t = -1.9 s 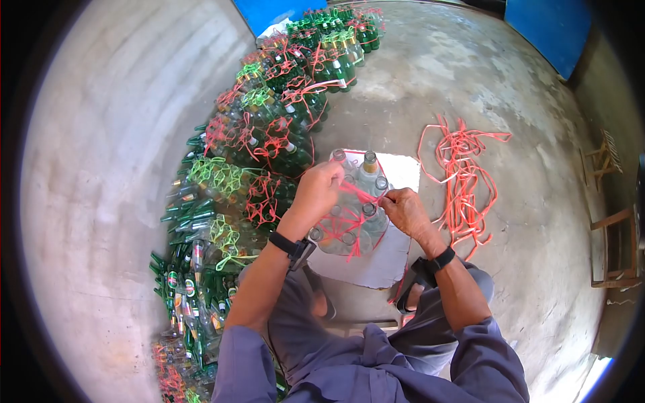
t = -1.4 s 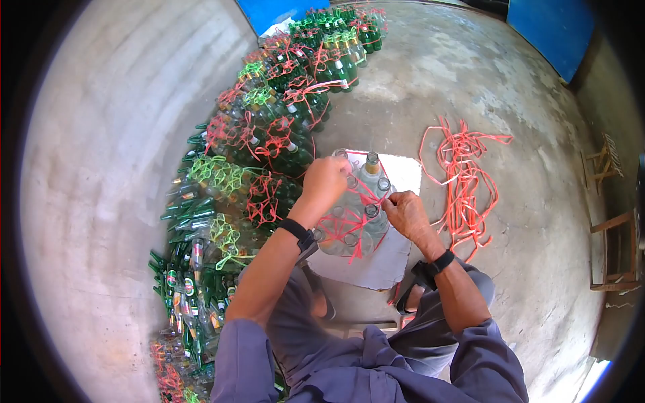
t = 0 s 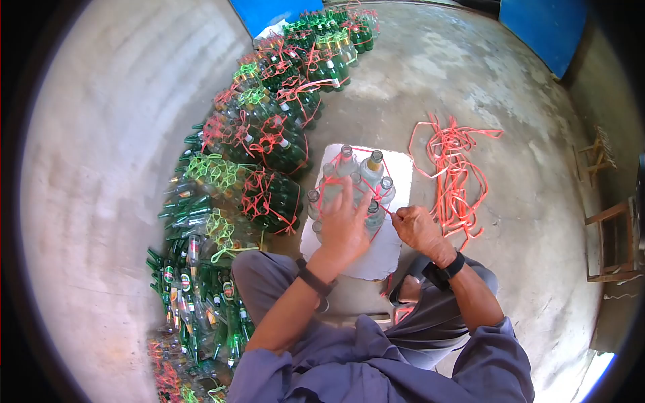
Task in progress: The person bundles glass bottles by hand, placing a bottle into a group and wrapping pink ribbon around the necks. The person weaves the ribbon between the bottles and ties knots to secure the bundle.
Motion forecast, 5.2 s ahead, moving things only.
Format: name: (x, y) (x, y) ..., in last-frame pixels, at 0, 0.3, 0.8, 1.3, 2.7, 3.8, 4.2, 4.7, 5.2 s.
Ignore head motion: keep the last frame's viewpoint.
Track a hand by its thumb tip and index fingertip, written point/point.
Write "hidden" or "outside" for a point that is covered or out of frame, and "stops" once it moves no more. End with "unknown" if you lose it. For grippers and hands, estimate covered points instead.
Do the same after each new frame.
bundle of clear glass bottles: (351, 194) (350, 198) (347, 195) (347, 194) (346, 200) (322, 189) (320, 189) (326, 185) (330, 179)
pink tying ribbon: (381, 204) (385, 209) (376, 189) (381, 184) (375, 193) (343, 199) (340, 201) (354, 194) (360, 187)
left hand: (359, 225)/(370, 192) (355, 222)/(364, 190) (357, 221)/(364, 190) (358, 224)/(364, 188) (332, 248)/(313, 227) (291, 198)/(290, 184) (283, 194)/(285, 186) (287, 193)/(288, 186) (287, 188)/(288, 184)
right hand: (394, 217)/(400, 223) (397, 221)/(405, 229) (383, 178)/(390, 181) (381, 165)/(385, 175) (389, 194)/(380, 181) (340, 207)/(357, 201) (339, 205)/(361, 206) (355, 192)/(362, 189) (351, 188)/(366, 184)

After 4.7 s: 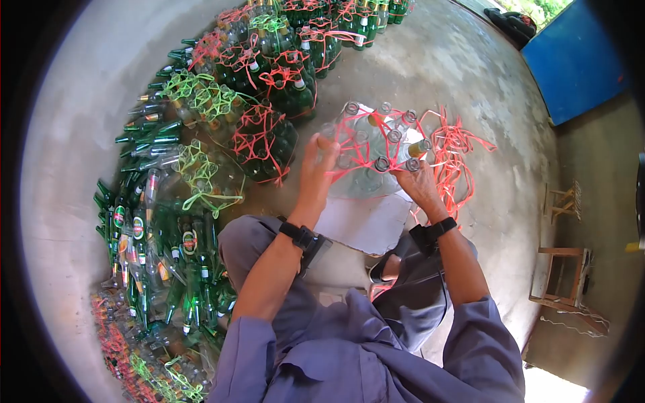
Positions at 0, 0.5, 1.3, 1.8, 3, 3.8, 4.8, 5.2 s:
bundle of clear glass bottles: (371, 149) (375, 143) (373, 147) (379, 146) (402, 150) (394, 147) stops
pink tying ribbon: (393, 166) (398, 161) (390, 163) (402, 164) (409, 160) (414, 160) (405, 150) (407, 146)
left hand: (335, 146)/(327, 136) (336, 140)/(331, 134) (324, 143)/(315, 130) (420, 170)/(422, 154) (420, 170)/(421, 154) (417, 172)/(421, 153) (392, 136)/(399, 132) (395, 128)/(402, 123)
right hand: (397, 166)/(402, 164) (391, 159)/(402, 159) (390, 165)/(404, 164) (390, 170)/(398, 175) (411, 161)/(409, 170) (407, 161)/(407, 170) (417, 161)/(414, 160) (418, 161)/(414, 156)

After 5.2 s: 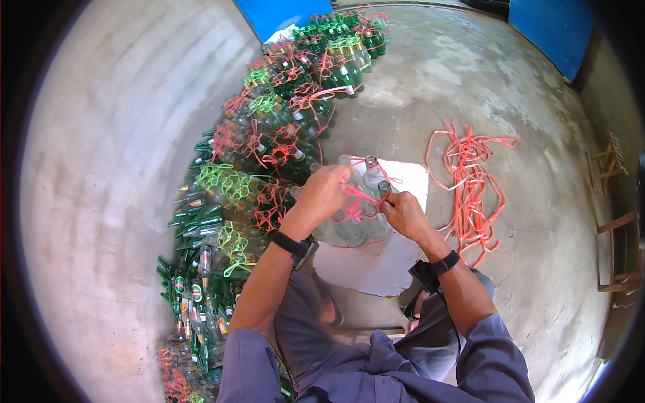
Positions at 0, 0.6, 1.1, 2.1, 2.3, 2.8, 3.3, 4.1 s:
pink tying ribbon: (364, 195) (366, 192) (375, 202) (393, 200) (392, 191) (387, 176) (387, 191) (385, 216)
left hand: (341, 184)/(346, 178) (342, 176)/(351, 175) (366, 201)/(362, 182) (376, 219)/(372, 199) (379, 222)/(377, 199) (377, 220)/(375, 198) (328, 254)/(306, 224) (318, 218)/(304, 188)
right hand: (383, 204)/(382, 200) (383, 203)/(384, 203) (389, 210)/(392, 218) (403, 206)/(413, 211) (399, 194)/(403, 195) (386, 170)/(389, 177) (389, 178)/(390, 192) (387, 213)/(389, 228)

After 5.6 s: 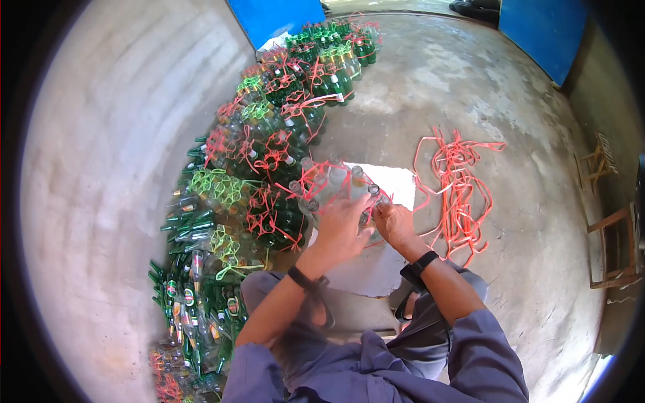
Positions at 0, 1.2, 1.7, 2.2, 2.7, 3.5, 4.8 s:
pink tying ribbon: (372, 208) (373, 207) (372, 207) (369, 209) (351, 207) (357, 201) (395, 209)
left hand: (368, 228)/(369, 193) (369, 227)/(373, 187) (364, 226)/(374, 188) (348, 214)/(363, 192) (329, 201)/(332, 199) (334, 188)/(338, 185) (381, 225)/(376, 204)
right hand: (374, 212)/(378, 216) (375, 212)/(380, 216) (375, 215)/(379, 217) (372, 213)/(376, 215) (374, 216)/(374, 216) (374, 211)/(377, 217) (412, 212)/(411, 213)

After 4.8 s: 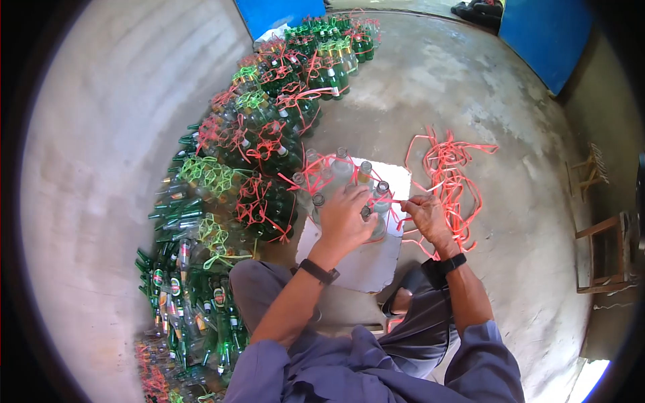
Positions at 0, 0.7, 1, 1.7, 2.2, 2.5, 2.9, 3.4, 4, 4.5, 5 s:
bundle of clear glass bottles: (343, 194) (338, 191) (338, 191) (340, 195) (342, 195) (342, 195) (344, 192) (348, 192) (351, 192) (352, 193) (356, 193)
pink tying ribbon: (388, 201) (378, 180) (380, 187) (375, 190) (357, 217) (353, 217) (354, 214) (354, 212) (356, 211) (364, 214) (371, 240)
left hand: (374, 217)/(370, 195) (372, 215)/(369, 201) (371, 217)/(369, 197) (344, 240)/(325, 222) (314, 211)/(312, 194) (300, 218)/(299, 207) (344, 224)/(344, 194) (348, 221)/(354, 186) (349, 209)/(350, 187) (360, 224)/(362, 219) (352, 223)/(353, 205)
right hand: (405, 205)/(404, 207) (378, 171)/(382, 172) (377, 177)/(376, 181) (376, 175)/(375, 184) (361, 213)/(356, 217) (358, 213)/(355, 220) (354, 215)/(359, 222) (344, 219)/(345, 223) (348, 214)/(348, 223) (357, 208)/(356, 230) (357, 217)/(362, 226)

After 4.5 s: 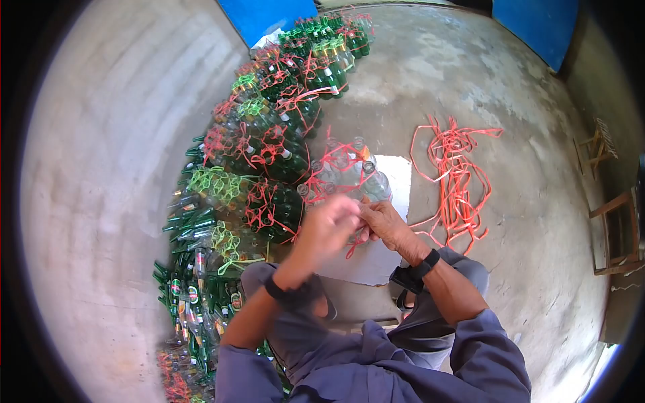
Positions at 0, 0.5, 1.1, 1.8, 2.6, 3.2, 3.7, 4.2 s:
pink tying ribbon: (361, 210) (371, 235) (389, 234) (380, 235) (370, 224) (369, 219) stops
left hand: (355, 219)/(357, 214) (351, 219)/(350, 202) (361, 221)/(365, 208) (362, 220)/(366, 211) (364, 217)/(365, 209) (362, 225)/(364, 216) stops
right hand: (355, 204)/(356, 225) (357, 213)/(361, 221) (374, 211)/(377, 218) (369, 228)/(375, 236) (372, 212)/(370, 211) (368, 218)/(367, 213) stops

